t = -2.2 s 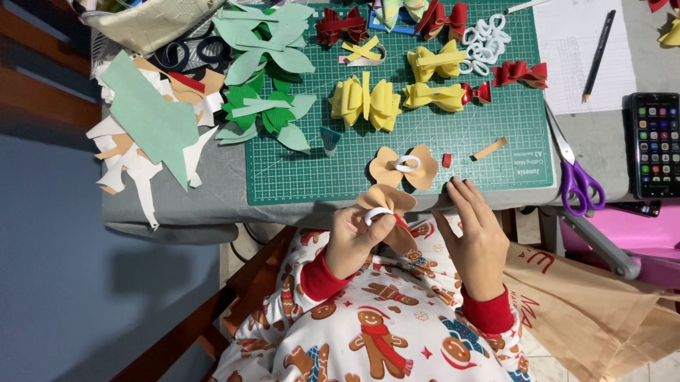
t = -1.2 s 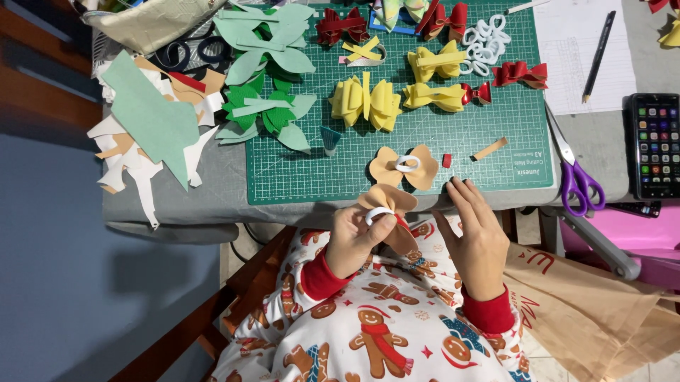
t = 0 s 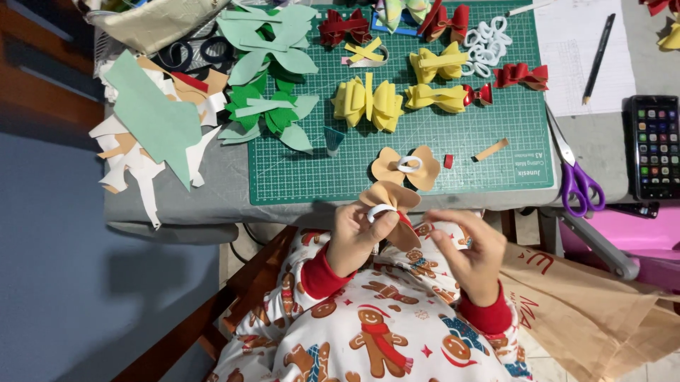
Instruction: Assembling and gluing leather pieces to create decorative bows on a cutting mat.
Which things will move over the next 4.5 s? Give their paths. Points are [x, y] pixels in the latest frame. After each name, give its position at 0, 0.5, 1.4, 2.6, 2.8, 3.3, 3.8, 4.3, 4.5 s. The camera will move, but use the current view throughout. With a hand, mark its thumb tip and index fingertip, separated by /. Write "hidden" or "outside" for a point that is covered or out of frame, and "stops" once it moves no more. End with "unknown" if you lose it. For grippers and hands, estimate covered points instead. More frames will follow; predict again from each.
right hand: [435, 228]/[441, 213] outside [485, 362]/[493, 359] [407, 237]/[417, 234] stops

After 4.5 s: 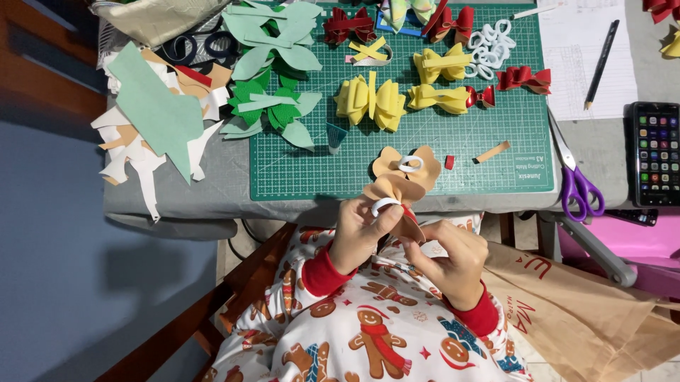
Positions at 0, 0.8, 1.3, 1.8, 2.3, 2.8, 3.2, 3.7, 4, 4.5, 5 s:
red leather bow with tan back and white hair tie: [397, 204] [397, 202] [393, 198] [413, 207] [410, 199] [414, 198] [408, 191] [410, 196] [420, 190] [417, 186] [432, 184]
left hand: [396, 210]/[404, 210] [395, 206]/[402, 199] [393, 202]/[402, 191] [382, 222]/[395, 180] [396, 214]/[390, 164] [399, 228]/[379, 156] [404, 200]/[401, 199] [404, 202]/[405, 203] [380, 185]/[395, 197] [390, 197]/[404, 193] [400, 202]/[400, 200]
right hand: [409, 238]/[420, 237] [419, 227]/[430, 229] [417, 223]/[429, 216] [442, 204]/[451, 213] [427, 215]/[433, 188] [431, 214]/[437, 183] [430, 208]/[439, 175] [446, 180]/[449, 164] [455, 172]/[458, 159] [439, 196]/[454, 170] [436, 193]/[441, 188]

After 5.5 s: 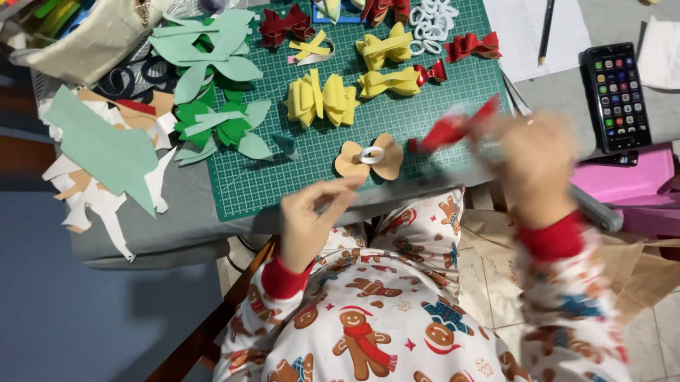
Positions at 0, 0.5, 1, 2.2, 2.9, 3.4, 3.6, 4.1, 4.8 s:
red leather bow with tan back and white hair tie: [459, 125] hidden hidden outside hidden hidden hidden hidden hidden
narrow red and tan leather strip: [455, 132] [455, 132] [455, 132] [376, 213] hidden hidden hidden [342, 205] [358, 204]
teal glue tube: [285, 145] [285, 145] [285, 145] [285, 145] [295, 158] [311, 149] [381, 120] [407, 137] [416, 176]
left hand: [351, 195]/[355, 189] [313, 239]/[314, 241] [342, 220]/[336, 210] [353, 221]/[368, 217] [277, 193]/[276, 187] [303, 168]/[290, 167] [294, 178]/[281, 172] [321, 196]/[320, 189] [327, 201]/[328, 197]

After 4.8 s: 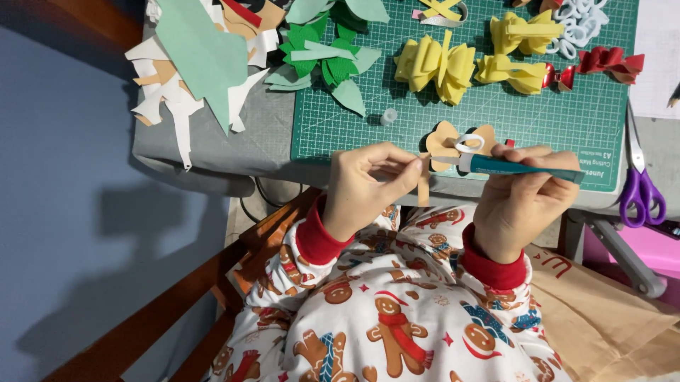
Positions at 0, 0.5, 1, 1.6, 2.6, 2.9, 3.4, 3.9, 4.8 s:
narrow red and tan leather strip: [424, 181] [430, 185] [431, 187] [433, 187] [433, 187] [434, 188] [433, 185] [367, 163] [395, 183]
teal glue tube: [515, 168] [514, 175] [510, 179] [507, 184] [511, 184] [509, 192] [507, 187] [450, 109] [405, 107]
left hand: [419, 165]/[420, 161] [423, 168]/[422, 163] [423, 170]/[422, 164] [424, 171]/[423, 165] [426, 171]/[424, 165] [423, 172]/[424, 163] [424, 170]/[423, 161] [355, 153]/[357, 144] [385, 175]/[388, 166]
right hand: [544, 174]/[528, 171] [538, 178]/[530, 174] [533, 184]/[529, 178] [525, 196]/[533, 180] [532, 196]/[540, 182] [528, 198]/[537, 189] [526, 201]/[535, 186] [464, 107]/[458, 99] [448, 152]/[452, 150]

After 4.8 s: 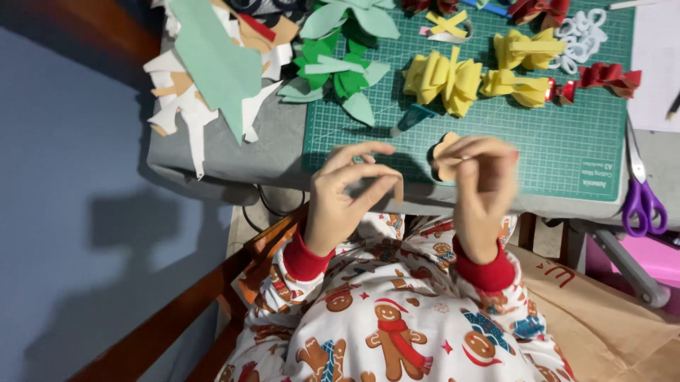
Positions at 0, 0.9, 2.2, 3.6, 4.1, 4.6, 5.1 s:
red leather bow with tan back and white hair tie: [446, 156] [482, 155] [478, 174] [489, 182] [492, 181] [488, 181] [485, 179]
narrow red and tan leather strip: [399, 188] [529, 155] [544, 160] [478, 188] [483, 187] [499, 193] [484, 186]
left hand: [391, 180]/[394, 171] [450, 174]/[462, 140] [467, 184]/[459, 179] [477, 192]/[483, 168] [480, 192]/[482, 172] [475, 184]/[477, 167] [466, 181]/[476, 169]
right hand: [453, 158]/[457, 157] [520, 175]/[532, 161] [542, 175]/[553, 171] [487, 190]/[523, 190] [488, 191]/[524, 193] [486, 192]/[520, 191] [492, 190]/[519, 183]

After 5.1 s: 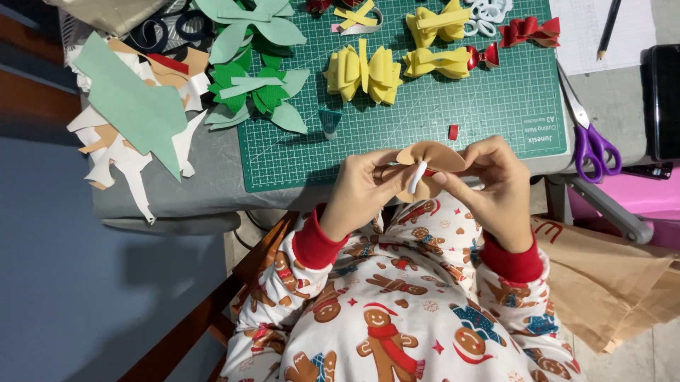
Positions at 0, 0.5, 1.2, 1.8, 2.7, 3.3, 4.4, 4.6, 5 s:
narrow red and tan leather strip: [431, 173] [427, 174] [427, 160] [427, 148] hidden hidden hidden hidden hidden
left hand: [411, 172]/[420, 157] [410, 173]/[419, 162] [414, 180]/[423, 165] [411, 174]/[414, 160] [412, 176]/[416, 167] [411, 177]/[410, 170] [412, 171]/[409, 161] [412, 171]/[412, 161] [411, 170]/[413, 155]
right hand: [439, 176]/[464, 163] [435, 174]/[455, 166] [428, 178]/[454, 166] [430, 175]/[437, 159] [426, 177]/[423, 169] [425, 178]/[424, 167] [423, 172]/[421, 159] [423, 171]/[418, 162] [422, 175]/[430, 159]

